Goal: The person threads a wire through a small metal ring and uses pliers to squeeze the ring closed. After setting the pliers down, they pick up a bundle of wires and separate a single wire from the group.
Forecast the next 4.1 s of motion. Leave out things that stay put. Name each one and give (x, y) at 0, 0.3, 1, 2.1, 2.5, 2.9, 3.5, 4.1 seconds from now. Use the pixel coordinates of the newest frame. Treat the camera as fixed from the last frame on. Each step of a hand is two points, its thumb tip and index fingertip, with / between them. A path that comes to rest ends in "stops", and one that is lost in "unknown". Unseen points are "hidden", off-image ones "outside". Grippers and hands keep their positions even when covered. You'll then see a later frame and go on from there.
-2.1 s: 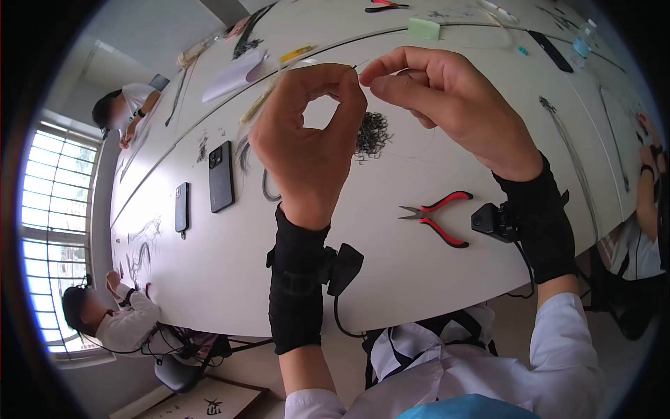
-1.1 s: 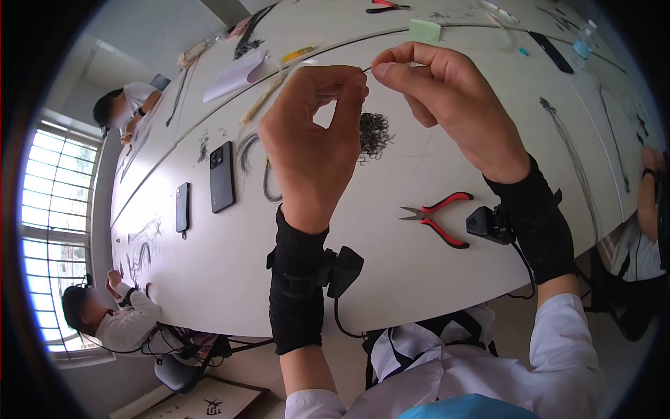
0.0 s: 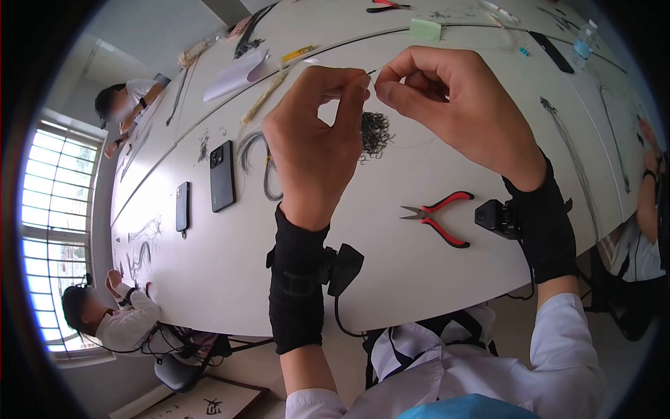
small dark metal hook ring: (371, 72) (397, 93) (376, 77) (376, 70) (381, 71) (378, 72) (378, 92) (362, 87)
single thin wire: (419, 145) (436, 146) hidden (427, 149) (429, 147) (431, 147) (384, 77) (371, 90)
left hand: (361, 83)/(355, 82) (384, 101)/(380, 96) (374, 88)/(365, 80) (363, 82)/(373, 75) (363, 82)/(379, 79) (362, 84)/(376, 81) (364, 83)/(371, 83) (347, 81)/(359, 84)
right hand: (388, 96)/(389, 91) (388, 79)/(386, 71) (388, 85)/(368, 78) (385, 81)/(384, 87) (386, 82)/(388, 91) (386, 83)/(387, 90) (386, 90)/(387, 93) (387, 97)/(384, 105)

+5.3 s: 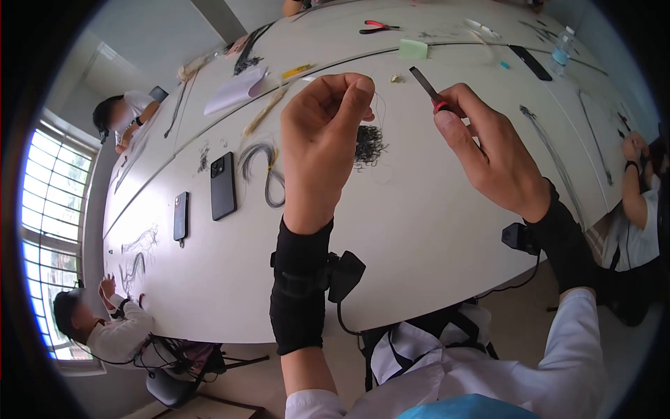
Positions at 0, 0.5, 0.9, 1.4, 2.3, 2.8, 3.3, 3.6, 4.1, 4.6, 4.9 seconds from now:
red and black pliers: (442, 107) (420, 111) (427, 110) (423, 113) (586, 80) (600, 94) (469, 57) (394, 57) (408, 56) stops
small dark metal hook ring: (373, 92) (381, 88) (383, 88) (384, 87) hidden hidden (348, 89) (365, 93) (376, 89) stops
single thin wire: (383, 113) (386, 169) (387, 170) (389, 171) hidden hidden (369, 100) (371, 104) (400, 129) stops
left hand: (368, 79)/(373, 88) (377, 85)/(373, 91) (377, 88)/(372, 93) (384, 88)/(377, 93) (353, 98)/(351, 102) (337, 99)/(334, 104) (330, 86)/(347, 90) (352, 87)/(364, 97) (355, 86)/(378, 97) (357, 92)/(376, 99) (357, 91)/(379, 99)
right hand: (440, 117)/(449, 122) (418, 124)/(431, 126) (423, 119)/(437, 126) (423, 123)/(436, 131) (588, 59)/(579, 70) (599, 73)/(594, 83) (456, 71)/(462, 78) (374, 87)/(380, 85) (387, 80)/(390, 79) (382, 86)/(387, 78) (382, 82)/(392, 76)

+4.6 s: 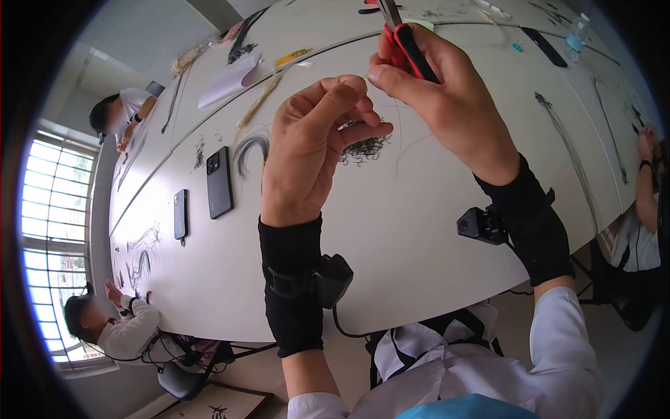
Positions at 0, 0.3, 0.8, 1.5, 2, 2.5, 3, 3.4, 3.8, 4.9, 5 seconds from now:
red and black pliers: (403, 40) (408, 39) (403, 41) (403, 50) (408, 41) (401, 47) (378, 96) (369, 101) (366, 99) stops
small dark metal hook ring: (366, 84) (370, 85) (370, 70) (378, 84) (372, 83) (372, 87) (317, 66) (313, 64) stops
single thin wire: (399, 131) (402, 128) (410, 146) (402, 148) (413, 144) (407, 147) (335, 113) stops
left hand: (345, 84)/(369, 90) (345, 83)/(374, 90) (347, 72)/(361, 78) (362, 96)/(358, 85) (358, 94)/(357, 84) (357, 93)/(357, 89) (303, 71)/(304, 77) stops
right hand: (376, 74)/(383, 65) (375, 70)/(389, 62) (376, 74)/(381, 74) (398, 72)/(393, 86) (383, 84)/(385, 75) (381, 89)/(383, 72) (365, 85)/(378, 127) (357, 95)/(376, 136) (354, 97)/(377, 134) (351, 100)/(356, 126) (351, 100)/(356, 126)

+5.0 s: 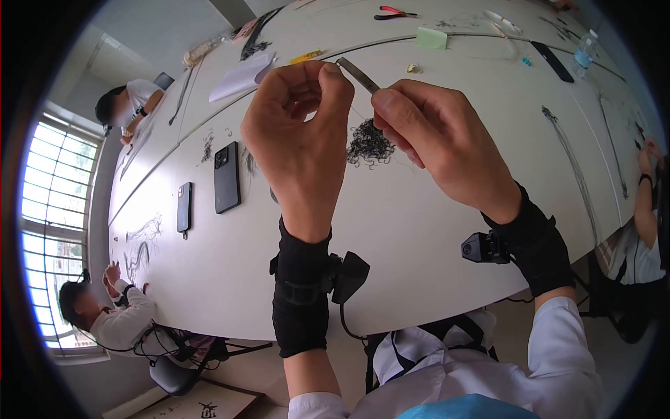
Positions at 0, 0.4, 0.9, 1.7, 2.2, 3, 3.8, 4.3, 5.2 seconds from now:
red and black pliers: (387, 103) (408, 75) (433, 54) (447, 48) (452, 48) (445, 49) (415, 90) (423, 63) (432, 68)
small dark metal hook ring: (339, 62) (358, 59) (403, 84) (410, 80) (404, 77) (393, 71) (361, 60) (392, 76) (402, 76)
single thin wire: (358, 112) (363, 106) (434, 143) (438, 140) (425, 122) (410, 109) (376, 56) (389, 63) (397, 66)
left hand: (333, 69)/(328, 74) (347, 67)/(343, 69) (391, 81)/(384, 70) (396, 78)/(400, 78) (388, 77)/(400, 80) (373, 70)/(387, 72) (356, 70)/(353, 70) (373, 75)/(381, 75) (387, 78)/(408, 81)
right hand: (379, 100)/(377, 126) (405, 65)/(392, 104) (423, 80)/(406, 74) (421, 73)/(415, 62) (415, 77)/(419, 68) (417, 70)/(418, 76) (407, 99)/(422, 127) (412, 74)/(398, 92) (424, 72)/(409, 100)

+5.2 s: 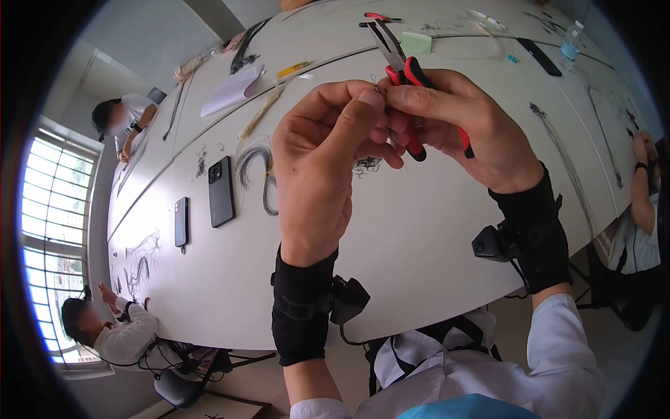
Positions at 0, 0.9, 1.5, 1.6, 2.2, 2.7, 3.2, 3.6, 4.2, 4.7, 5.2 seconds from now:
red and black pliers: (408, 79) (416, 78) (414, 78) (415, 77) (431, 91) (453, 197) (468, 170) (473, 175) stops
small dark metal hook ring: (379, 89) (390, 92) (382, 90) (383, 89) (396, 93) (378, 87) (368, 88) (420, 146) (430, 185) hidden hidden
single thin wire: (374, 80) (377, 79) (375, 81) (377, 80) (391, 81) (395, 141) (389, 153) (415, 182) (539, 164) (582, 139) (591, 150)
left hand: (363, 93)/(385, 93) (370, 94)/(387, 94) (367, 97)/(387, 101) (367, 94)/(390, 101) (385, 97)/(398, 106) (361, 88)/(381, 96) (353, 90)/(367, 98) (412, 145)/(408, 142) (421, 178)/(418, 178) (415, 155)/(415, 134) (415, 156)/(416, 126)
right hand: (400, 84)/(388, 113) (410, 83)/(396, 113) (408, 88)/(392, 112) (409, 88)/(390, 110) (424, 99)/(403, 111) (453, 205)/(455, 190) (463, 176)/(466, 155) (440, 150)/(432, 137) unknown

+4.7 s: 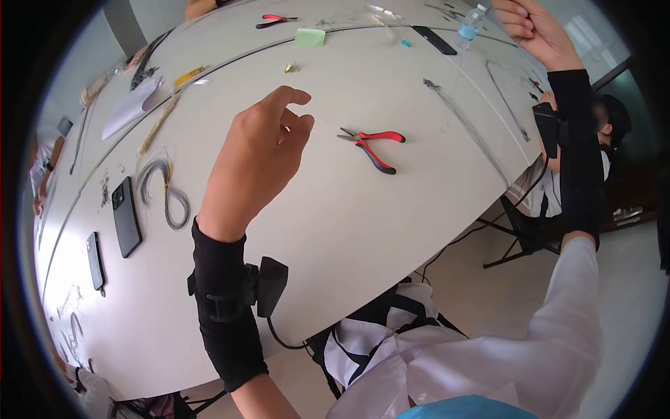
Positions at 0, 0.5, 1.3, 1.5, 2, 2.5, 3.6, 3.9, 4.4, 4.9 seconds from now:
single thin wire: (476, 89) (489, 105) hidden hidden hidden hidden hidden hidden hidden hidden
left hand: (306, 122)/(303, 104) (306, 125)/(304, 97) (294, 119)/(290, 102) (251, 103)/(250, 92) (102, 121)/(119, 112) (142, 167)/(139, 176) (163, 177)/(161, 182) (162, 174)/(160, 180) (164, 164)/(161, 169) (161, 164)/(160, 171)
right hand: outside (537, 104)/(526, 108) (523, 175)/(526, 171) (475, 155)/(475, 146) (201, 202)/(202, 195) (187, 218)/(189, 216) (186, 206)/(189, 200) (182, 198)/(189, 194) (180, 206)/(179, 199) (185, 193)/(186, 192)

